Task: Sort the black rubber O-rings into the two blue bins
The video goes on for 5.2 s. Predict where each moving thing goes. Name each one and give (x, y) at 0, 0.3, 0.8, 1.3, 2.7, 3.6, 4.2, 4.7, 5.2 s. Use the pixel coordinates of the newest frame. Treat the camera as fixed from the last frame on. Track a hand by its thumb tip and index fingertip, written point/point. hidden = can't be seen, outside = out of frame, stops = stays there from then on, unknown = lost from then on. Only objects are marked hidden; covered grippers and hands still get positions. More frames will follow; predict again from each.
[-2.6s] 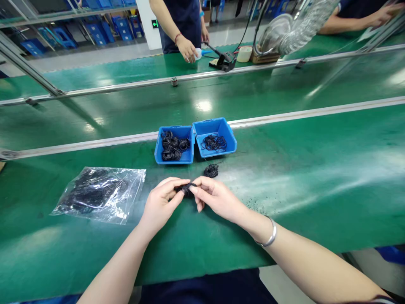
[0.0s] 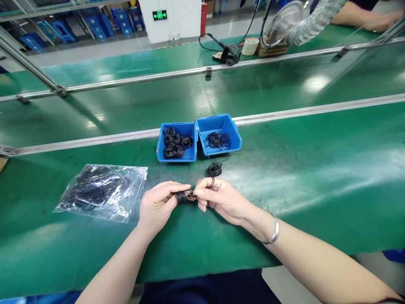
bunch of black O-rings: (183, 197) (178, 193) (183, 195) (184, 197) (178, 194) (184, 198) (175, 200) (184, 198) (184, 199)
left hand: (178, 192)/(188, 188) (180, 189)/(185, 184) (181, 192)/(188, 187) (183, 193)/(190, 188) (181, 190)/(188, 184) (183, 193)/(193, 187) (176, 199)/(183, 197) (182, 194)/(192, 188) (179, 196)/(190, 191)
right hand: (197, 191)/(200, 195) (208, 174)/(204, 179) (194, 193)/(195, 193) (194, 195)/(201, 199) (205, 177)/(203, 182) (192, 196)/(195, 198) (202, 178)/(202, 183) (189, 205)/(188, 201) (192, 197)/(197, 201)

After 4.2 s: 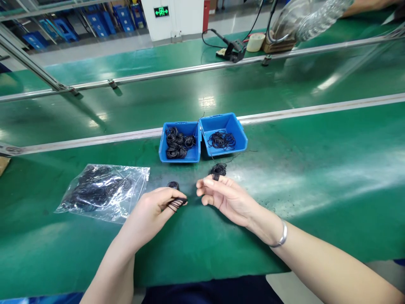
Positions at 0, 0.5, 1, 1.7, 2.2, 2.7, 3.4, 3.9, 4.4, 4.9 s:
bunch of black O-rings: (178, 203) (187, 202) (188, 203) (188, 201) (210, 180) (207, 189) (211, 181) (205, 192) (212, 180) (204, 192)
left hand: (179, 202)/(187, 200) (185, 197)/(196, 191) (182, 199)/(194, 194) (184, 197)/(193, 192) (182, 196)/(191, 188) (184, 198)/(193, 191) (183, 198)/(189, 190) (187, 201)/(196, 192) (185, 205)/(193, 207) (187, 203)/(194, 189)
right hand: (207, 181)/(206, 186) (193, 209)/(192, 204) (197, 201)/(201, 205) (194, 204)/(193, 202) (207, 180)/(206, 187) (194, 202)/(193, 201) (204, 186)/(202, 188) (191, 206)/(191, 205) (203, 184)/(201, 190) (192, 204)/(195, 204)

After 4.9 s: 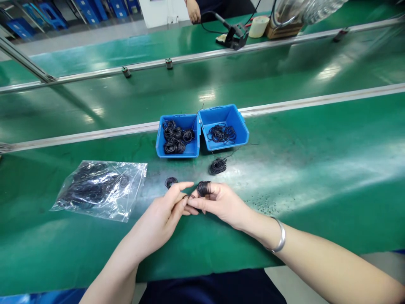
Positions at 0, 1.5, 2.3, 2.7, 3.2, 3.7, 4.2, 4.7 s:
bunch of black O-rings: (204, 188) (210, 182) (215, 175) (214, 180) (212, 185) (213, 183) (215, 176) (213, 183)
bunch of black O-rings: (171, 182) (177, 185) (178, 192) (182, 193) (182, 194) (182, 195) (179, 192) (183, 196)
left hand: (186, 200)/(193, 184) (172, 184)/(178, 179) (186, 185)/(190, 184) (184, 189)/(188, 183) (181, 190)/(190, 185) (182, 190)/(192, 186) (181, 188)/(189, 181) (182, 190)/(194, 185)
right hand: (190, 201)/(194, 200) (199, 187)/(196, 194) (205, 178)/(197, 186) (199, 181)/(196, 194) (194, 194)/(190, 194) (196, 193)/(197, 197) (201, 183)/(200, 190) (194, 196)/(196, 199)

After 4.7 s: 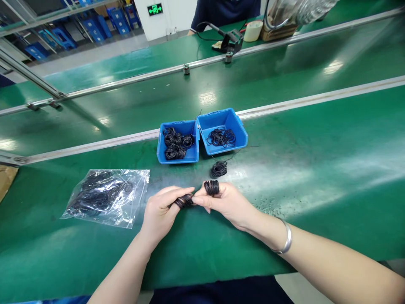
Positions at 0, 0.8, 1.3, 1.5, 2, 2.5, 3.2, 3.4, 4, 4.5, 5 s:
bunch of black O-rings: (212, 187) (212, 185) (212, 182) (215, 173) (211, 185) (214, 179) (214, 177) (212, 181) (209, 187) (212, 178) (208, 189)
bunch of black O-rings: (184, 201) (184, 200) (182, 202) (176, 193) (183, 198) (181, 199) (181, 198) (181, 199) (184, 201) (180, 197) (184, 201)
left hand: (183, 196)/(194, 190) (183, 196)/(194, 187) (183, 197)/(194, 186) (179, 191)/(185, 181) (183, 195)/(192, 186) (181, 195)/(191, 185) (183, 195)/(189, 188) (184, 196)/(190, 190) (183, 197)/(193, 188) (181, 195)/(189, 187) (187, 199)/(195, 189)
right hand: (194, 201)/(196, 204) (194, 197)/(196, 201) (200, 187)/(202, 195) (209, 174)/(205, 178) (194, 196)/(192, 198) (200, 185)/(202, 192) (201, 183)/(206, 193) (198, 184)/(202, 196) (193, 197)/(200, 207) (200, 183)/(197, 188) (192, 198)/(196, 206)

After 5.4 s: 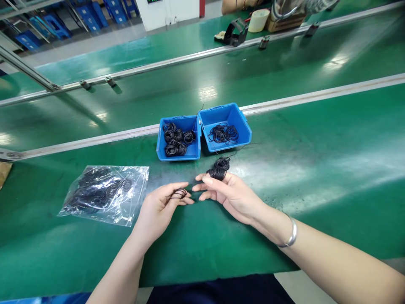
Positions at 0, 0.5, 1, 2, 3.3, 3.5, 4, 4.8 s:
bunch of black O-rings: (217, 173) (209, 188) (216, 173) (207, 188) (212, 190) (213, 192) stops
clear plastic bag of O-rings: (106, 194) (106, 194) (106, 194) (106, 194) (87, 199) (86, 195) (83, 193) (77, 192)
left hand: (182, 192)/(188, 185) (186, 197)/(196, 187) (184, 193)/(190, 188) (188, 196)/(196, 188) (121, 198)/(122, 198) (122, 198)/(115, 192) (112, 194)/(105, 195) (103, 195)/(99, 193)
right hand: (205, 178)/(201, 180) (193, 198)/(195, 204) (206, 178)/(203, 184) (191, 199)/(191, 201) (199, 197)/(200, 202) (199, 201)/(201, 204) (198, 205)/(201, 208) (198, 207)/(200, 209)

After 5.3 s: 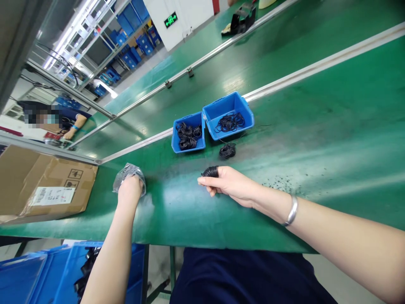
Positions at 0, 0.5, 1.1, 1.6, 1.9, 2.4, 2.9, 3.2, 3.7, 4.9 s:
bunch of black O-rings: (210, 172) (210, 171) (210, 172) (211, 170) (216, 162) (220, 157) (212, 166) (212, 165) (211, 165) (213, 159)
small bunch of black O-rings: hidden (141, 179) (143, 180) (149, 181) (195, 169) (195, 174) (197, 174) (197, 173) (197, 173) (194, 170)
left hand: (140, 180)/(140, 183) (142, 181)/(145, 179) (143, 179)/(145, 179) (155, 175)/(155, 173) (194, 167)/(196, 167) (194, 172)/(200, 171) (193, 173)/(202, 167) (194, 174)/(203, 167) (193, 174)/(203, 166) (191, 169)/(197, 164)
right hand: (197, 180)/(204, 186) (196, 179)/(204, 186) (197, 179)/(205, 186) (198, 177)/(204, 184) (202, 165)/(208, 176) (205, 160)/(207, 169) (197, 175)/(201, 178) (199, 171)/(204, 178) (198, 173)/(203, 178) (203, 165)/(204, 171)

